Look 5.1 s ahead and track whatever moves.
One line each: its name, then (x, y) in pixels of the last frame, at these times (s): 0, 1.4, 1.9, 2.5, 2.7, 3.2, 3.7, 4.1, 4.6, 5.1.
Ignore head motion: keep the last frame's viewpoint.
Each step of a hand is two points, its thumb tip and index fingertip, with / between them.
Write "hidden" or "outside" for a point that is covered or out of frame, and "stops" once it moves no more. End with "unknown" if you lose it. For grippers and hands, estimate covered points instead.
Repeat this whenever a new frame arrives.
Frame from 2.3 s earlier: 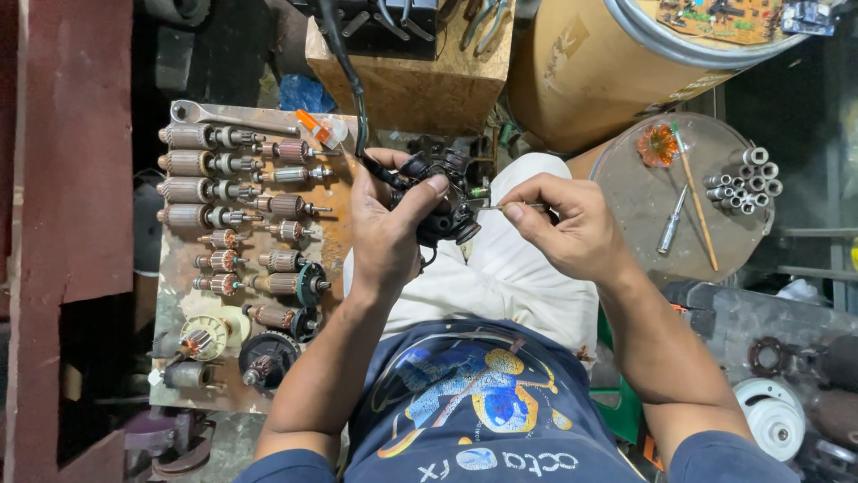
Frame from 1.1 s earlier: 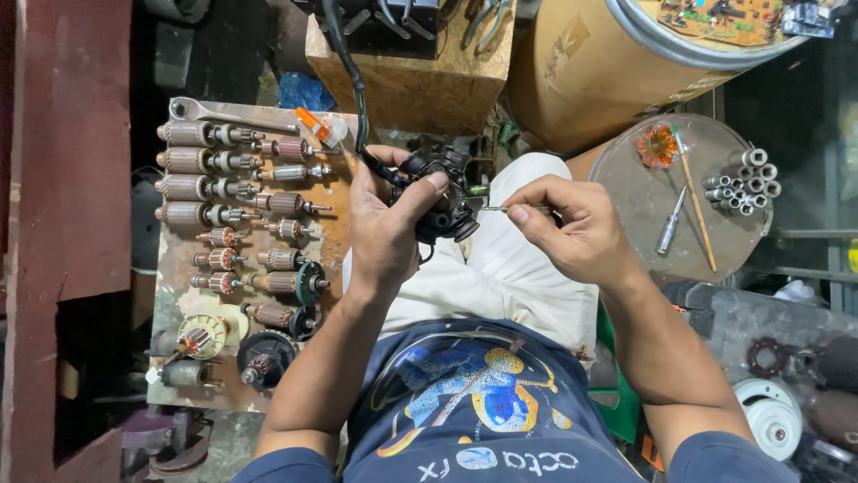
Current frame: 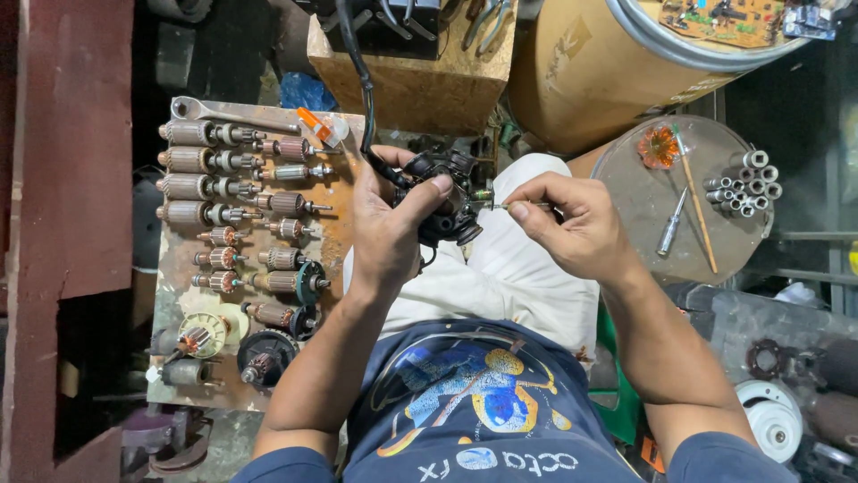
thin metal pick tool: (504, 205) (513, 189) (507, 209) (509, 206) (511, 183) (512, 187) (509, 202) (508, 197) (504, 210) (507, 187)
right hand: (517, 206)/(511, 211) (528, 189)/(520, 192) (521, 208)/(516, 211) (526, 200)/(518, 207) (525, 184)/(517, 189) (523, 184)/(515, 190) (524, 202)/(515, 203) (518, 198)/(503, 197) (523, 212)/(506, 210) (516, 187)/(504, 186)

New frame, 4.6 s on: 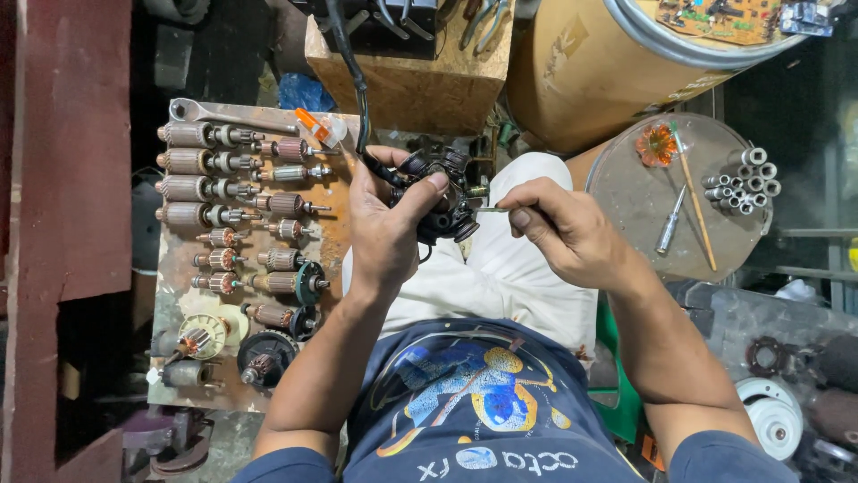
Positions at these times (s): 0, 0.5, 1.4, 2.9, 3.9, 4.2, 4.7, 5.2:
thin metal pick tool: (503, 209) (505, 186) (501, 221) (509, 195) (513, 188) (510, 213) stops
left hand: (441, 176)/(413, 162) (447, 185)/(419, 171) (433, 175)/(410, 165) (449, 189)/(423, 175) (451, 189)/(425, 176) (448, 183)/(420, 168) stops
right hand: (522, 211)/(505, 209) (514, 186)/(502, 185) (517, 220)/(507, 225) (524, 196)/(512, 200) (526, 190)/(515, 191) (528, 211)/(518, 214) stops

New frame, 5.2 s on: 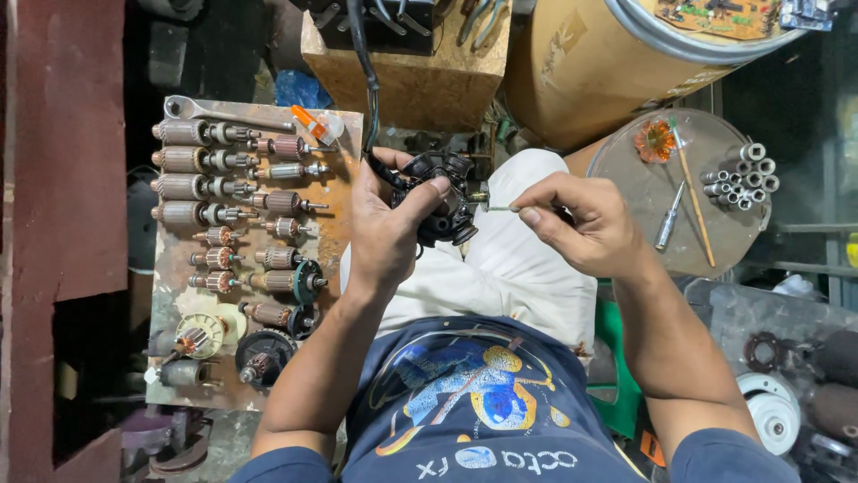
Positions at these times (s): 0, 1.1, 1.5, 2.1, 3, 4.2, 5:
thin metal pick tool: (511, 209) (515, 187) (510, 216) (515, 206) (507, 209) (512, 205) (503, 199)
right hand: (528, 209)/(519, 210) (531, 188)/(520, 190) (525, 212)/(516, 218) (532, 206)/(522, 210) (522, 209)/(513, 216) (529, 204)/(519, 208) (520, 200)/(512, 205)

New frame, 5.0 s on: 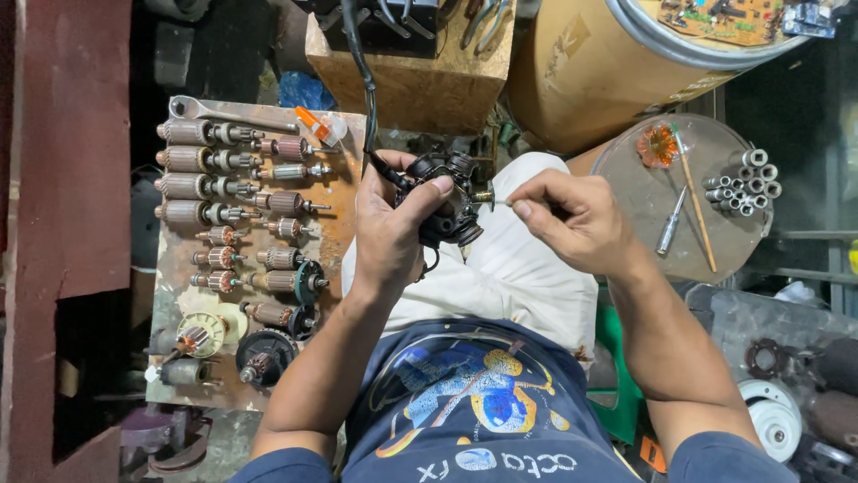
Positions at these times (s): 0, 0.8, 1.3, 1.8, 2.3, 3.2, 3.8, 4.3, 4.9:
thin metal pick tool: (507, 203) (512, 185) (513, 189) (509, 195) (506, 205) (517, 192) (509, 202) (507, 210) (512, 220)
right hand: (524, 204)/(516, 209) (527, 189)/(517, 191) (525, 190)/(517, 195) (525, 197)/(515, 201) (523, 205)/(512, 211) (531, 194)/(521, 196) (524, 203)/(517, 207) (524, 212)/(515, 218) (529, 220)/(521, 226)

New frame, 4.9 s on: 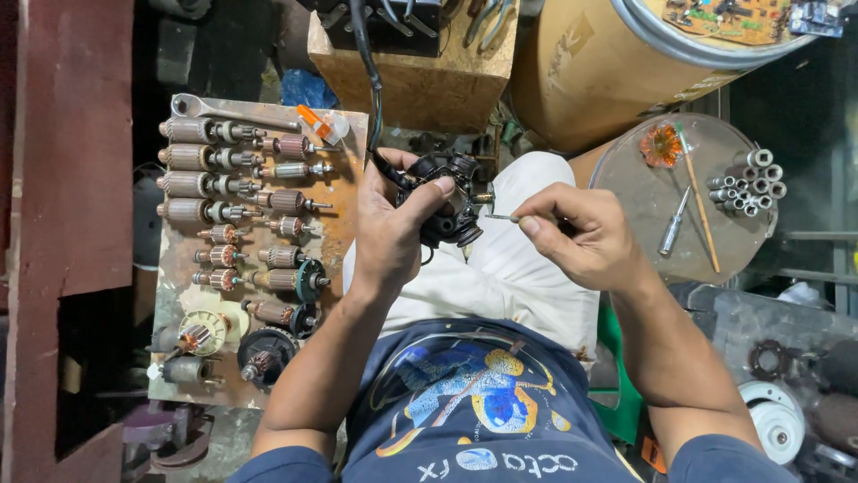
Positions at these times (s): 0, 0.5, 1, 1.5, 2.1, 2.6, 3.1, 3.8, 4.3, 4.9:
black motor stator assembly with cable: (442, 199) (442, 198) (442, 198) (443, 195) (445, 193) (455, 207) (453, 198) (457, 207) (457, 222) (451, 196)
thin metal pick tool: (511, 217) (508, 213) (508, 211) (508, 211) (509, 206) (514, 202) (513, 201) (516, 206) (514, 211) (509, 199)
left hand: (447, 184)/(421, 170) (445, 183)/(419, 171) (445, 183)/(419, 171) (446, 178)/(422, 167) (442, 177)/(419, 166) (460, 195)/(435, 180) (450, 182)/(433, 169) (467, 198)/(437, 180) (465, 207)/(446, 183) (451, 184)/(421, 171)
right hand: (528, 217)/(520, 223) (524, 212)/(516, 218) (524, 211)/(516, 217) (524, 211)/(516, 218) (526, 210)/(518, 214) (531, 203)/(523, 208) (528, 205)/(521, 209) (531, 203)/(525, 211) (528, 206)/(521, 211) (523, 206)/(512, 207)

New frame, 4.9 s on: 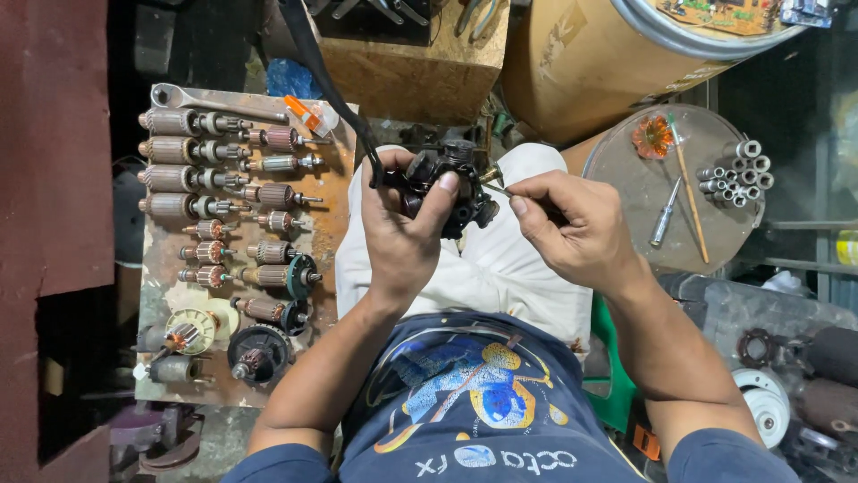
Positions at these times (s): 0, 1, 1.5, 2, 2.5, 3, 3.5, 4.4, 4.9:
black motor stator assembly with cable: (446, 189) (452, 213) (438, 189) (447, 204) (444, 199) stops
left hand: (447, 177)/(416, 163) (472, 202)/(446, 178) (434, 167)/(414, 158) (453, 186)/(424, 170) (448, 181)/(418, 167) (442, 176)/(411, 164) (441, 173)/(413, 160) (448, 182)/(417, 168) (445, 180)/(417, 167)

